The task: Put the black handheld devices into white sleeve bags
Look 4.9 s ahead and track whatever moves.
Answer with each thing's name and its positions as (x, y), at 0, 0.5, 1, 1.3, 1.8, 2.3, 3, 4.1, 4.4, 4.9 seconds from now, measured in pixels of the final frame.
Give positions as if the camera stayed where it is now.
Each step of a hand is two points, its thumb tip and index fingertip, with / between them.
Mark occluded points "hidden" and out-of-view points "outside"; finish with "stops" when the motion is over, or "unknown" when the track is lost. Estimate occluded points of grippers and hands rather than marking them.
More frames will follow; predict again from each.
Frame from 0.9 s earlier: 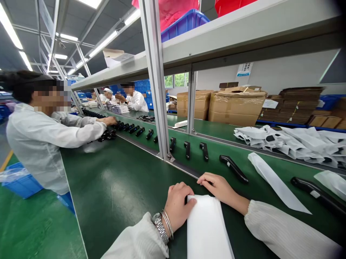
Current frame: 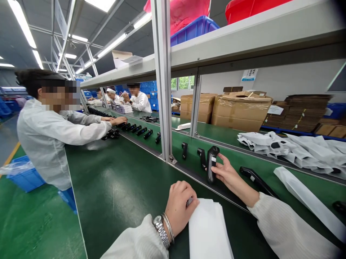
black handheld device: (211, 164) (209, 176) (204, 185) hidden hidden hidden hidden hidden hidden hidden
black handheld device: (184, 150) (184, 150) (184, 150) (184, 150) (184, 150) (205, 163) hidden hidden hidden hidden
black handheld device: hidden hidden hidden hidden (176, 144) (176, 144) (176, 144) (198, 151) (207, 162) (204, 180)
white sleeve bag: (208, 230) (209, 235) (211, 235) (212, 231) (252, 212) (299, 189) stops
white sleeve bag: hidden hidden hidden hidden (208, 230) (207, 229) (210, 232) (294, 186) stops
white sleeve bag: hidden hidden hidden hidden hidden hidden hidden (205, 225) (202, 225) (207, 232)
left hand: (196, 198)/(195, 202) (200, 201)/(200, 207) (202, 203)/(200, 208) (190, 189)/(190, 195) (194, 198)/(192, 202) (196, 199)/(193, 202) (194, 191)/(194, 197) (195, 196)/(193, 207) (196, 200)/(194, 203) (202, 207)/(200, 206)
right hand: (211, 165)/(216, 153) (207, 179)/(217, 157) (203, 184)/(203, 169) (197, 200)/(195, 210) (228, 158)/(227, 157) (205, 164)/(211, 151) (200, 207)/(195, 205) (197, 156)/(198, 150) (203, 168)/(210, 154) (202, 192)/(209, 164)

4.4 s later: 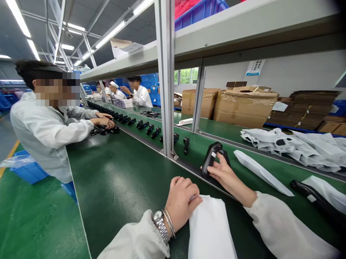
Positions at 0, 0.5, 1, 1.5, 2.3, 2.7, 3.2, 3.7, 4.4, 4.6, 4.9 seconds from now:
black handheld device: (210, 159) (208, 178) hidden hidden hidden hidden hidden hidden hidden hidden hidden
black handheld device: hidden (190, 143) (190, 143) (190, 143) (215, 161) (212, 182) hidden hidden hidden hidden hidden
black handheld device: hidden hidden hidden hidden hidden (187, 143) (187, 143) (193, 147) (210, 160) (217, 173) (212, 181)
white sleeve bag: (210, 229) (213, 234) (216, 222) (230, 168) (322, 201) stops
white sleeve bag: hidden hidden hidden (210, 229) (211, 228) (211, 228) (223, 173) (240, 166) stops
left hand: (199, 197)/(197, 201) (205, 205)/(203, 204) (193, 182)/(193, 188) (193, 197)/(193, 199) (200, 197)/(198, 199) (200, 194)/(200, 198) (192, 190)/(189, 194) (202, 214)/(195, 200) (197, 197)/(201, 196) (201, 200)/(200, 203) (208, 201)/(205, 204)
right hand: (206, 165)/(213, 150) (206, 190)/(212, 161) (207, 183)/(205, 189) (220, 146)/(218, 143) (209, 166)/(217, 148) (205, 183)/(198, 177) (220, 146)/(221, 153) (194, 147)/(193, 140) (207, 164)/(213, 148) (213, 177)/(222, 153) (208, 184)/(207, 167)

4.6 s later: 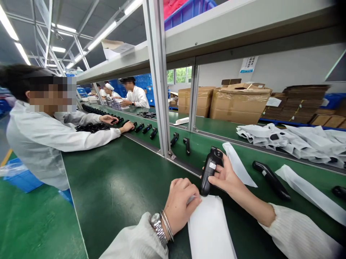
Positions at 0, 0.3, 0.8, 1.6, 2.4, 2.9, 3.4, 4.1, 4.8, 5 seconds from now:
black handheld device: (210, 170) (205, 179) hidden hidden hidden hidden hidden hidden hidden hidden
black handheld device: hidden (181, 140) (181, 140) (192, 145) (204, 152) (203, 181) hidden hidden hidden hidden
black handheld device: hidden hidden hidden hidden (177, 141) (177, 141) (177, 141) (194, 144) (213, 177) (206, 188)
white sleeve bag: (210, 229) (212, 229) (214, 201) outside stops
white sleeve bag: hidden hidden (194, 230) (207, 223) (208, 224) (211, 228) (239, 183) outside stops
white sleeve bag: hidden hidden hidden hidden hidden hidden (210, 227) (209, 223) (217, 231) (214, 230)
left hand: (198, 198)/(198, 201) (204, 198)/(202, 202) (189, 191)/(188, 192) (194, 194)/(192, 202) (200, 201)/(195, 200) (201, 198)/(199, 201) (191, 190)/(186, 192) (195, 194)/(196, 199) (201, 198)/(200, 201) (197, 192)/(197, 197)
right hand: (209, 175)/(217, 151) (204, 182)/(203, 165) (210, 162)/(212, 168) (190, 147)/(192, 146) (202, 155)/(207, 142) (203, 182)/(200, 168) (221, 151)/(217, 154) (190, 148)/(192, 145) (207, 180)/(210, 158) (205, 186)/(194, 187)

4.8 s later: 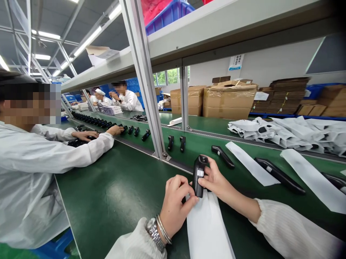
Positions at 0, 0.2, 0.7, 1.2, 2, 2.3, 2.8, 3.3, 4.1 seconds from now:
black handheld device: (200, 176) (194, 186) hidden hidden hidden hidden hidden hidden hidden
black handheld device: (170, 142) (170, 142) (170, 142) (170, 142) (204, 163) (207, 165) (196, 180) hidden hidden
black handheld device: hidden hidden hidden hidden hidden (169, 141) (169, 141) (169, 141) (184, 142)
white sleeve bag: (208, 227) (203, 226) (223, 161) (248, 163) stops
white sleeve bag: hidden hidden (206, 223) (206, 223) (207, 226) (209, 227) (206, 225) (219, 177) (262, 171)
white sleeve bag: hidden hidden hidden hidden hidden hidden hidden (206, 224) (204, 213)
left hand: (195, 197)/(194, 199) (190, 191)/(190, 196) (187, 190)/(185, 192) (197, 207)/(191, 195) (190, 196)/(188, 197) (190, 191)/(192, 198) (196, 196)/(196, 200) (189, 190)/(184, 193) (189, 194)/(194, 200)
right hand: (199, 178)/(201, 156) (196, 185)/(187, 186) (216, 138)/(219, 144) (179, 151)/(180, 144) (205, 167)/(210, 154) (205, 169)/(213, 150) (198, 182)/(193, 174) (213, 147)/(212, 152) (182, 147)/(183, 145)

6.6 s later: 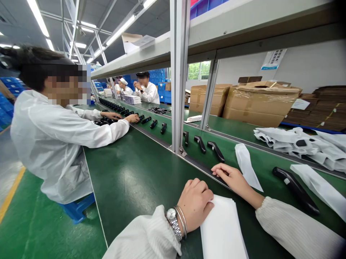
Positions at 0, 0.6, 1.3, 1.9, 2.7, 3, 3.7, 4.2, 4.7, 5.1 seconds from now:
black handheld device: (200, 144) (200, 144) (200, 144) (237, 153) (264, 173) hidden hidden hidden hidden hidden
black handheld device: hidden hidden (200, 137) (200, 137) (200, 137) (200, 137) (221, 148) (232, 170) hidden hidden
white sleeve bag: (222, 229) (222, 229) (222, 229) (227, 229) (239, 230) (246, 223) outside stops
white sleeve bag: hidden hidden hidden hidden hidden hidden (236, 227) (238, 232) (247, 228) (270, 166)
left hand: (212, 203)/(213, 203) (211, 203)/(213, 202) (206, 198)/(204, 200) (209, 201)/(207, 200) (216, 196)/(215, 199) (208, 182)/(207, 187) (212, 190)/(209, 199) (215, 198)/(213, 200) (208, 181)/(207, 188) (210, 194)/(208, 197)
right hand: (216, 171)/(212, 171) (217, 170)/(212, 172) (218, 170)/(213, 172) (230, 159)/(230, 152) (222, 176)/(222, 162) (220, 185)/(216, 194) (219, 153)/(221, 146) (228, 175)/(237, 151) (216, 198)/(215, 206) (249, 144)/(248, 147)

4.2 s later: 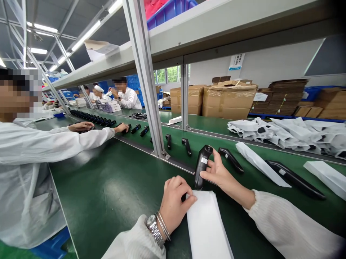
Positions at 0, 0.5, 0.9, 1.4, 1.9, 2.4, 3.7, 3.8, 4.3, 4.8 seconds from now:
black handheld device: (169, 141) (169, 141) (169, 141) (181, 141) (179, 173) hidden hidden hidden hidden hidden
black handheld device: hidden hidden hidden hidden hidden (162, 136) (176, 141) (179, 143) (201, 168) hidden
white sleeve bag: (207, 226) (208, 221) (230, 158) (259, 164) stops
white sleeve bag: hidden hidden (207, 224) (204, 219) (205, 226) (200, 226) (207, 148) stops
white sleeve bag: hidden hidden hidden hidden hidden hidden (198, 215) (202, 214) (205, 224) (204, 225)
left hand: (194, 196)/(192, 199) (185, 182)/(185, 188) (190, 193)/(189, 197) (189, 190)/(191, 198) (193, 194)/(191, 197) (184, 185)/(185, 190) (191, 192)/(188, 200) (190, 191)/(190, 198) (193, 195)/(192, 198) (182, 182)/(183, 187)
right hand: (201, 172)/(209, 147) (190, 197)/(193, 205) (219, 139)/(219, 142) (182, 146)/(183, 145) (196, 177)/(201, 152) (189, 199)/(195, 201) (176, 144)/(177, 143) (180, 144)/(180, 144) (199, 171)/(205, 150) (190, 198)/(194, 200)

